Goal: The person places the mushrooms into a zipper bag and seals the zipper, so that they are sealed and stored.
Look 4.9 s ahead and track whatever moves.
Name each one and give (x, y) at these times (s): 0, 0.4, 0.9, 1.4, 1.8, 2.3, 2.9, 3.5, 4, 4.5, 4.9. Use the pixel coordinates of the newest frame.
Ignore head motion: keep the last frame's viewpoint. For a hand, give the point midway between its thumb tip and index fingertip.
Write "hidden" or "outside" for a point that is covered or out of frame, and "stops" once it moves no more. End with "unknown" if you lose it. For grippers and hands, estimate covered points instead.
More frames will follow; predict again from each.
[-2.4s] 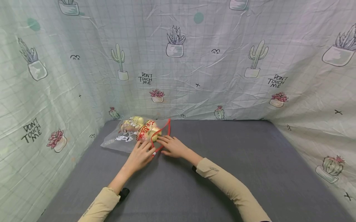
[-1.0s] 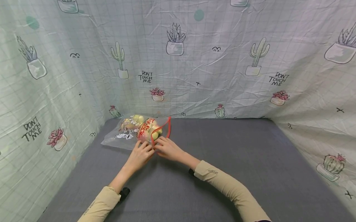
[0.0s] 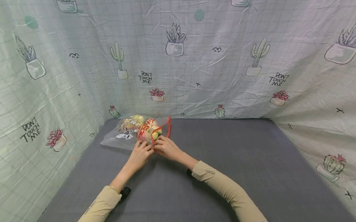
right hand: (152, 152) (151, 152) (152, 150) (154, 150) (153, 151) (154, 149) (154, 149) (154, 145) (155, 144) (157, 142) (159, 141)

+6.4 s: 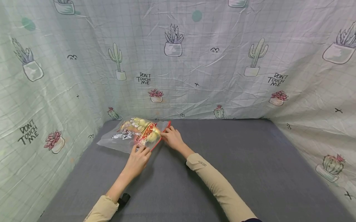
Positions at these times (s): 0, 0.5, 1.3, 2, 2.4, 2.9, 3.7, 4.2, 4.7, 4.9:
left hand: (146, 156) (146, 156) (144, 159) (142, 160) (142, 161) (141, 162) (140, 165) (138, 164) (136, 166) (136, 167)
right hand: (160, 138) (160, 137) (163, 137) (164, 136) (165, 136) (166, 135) (167, 135) (168, 134) stops

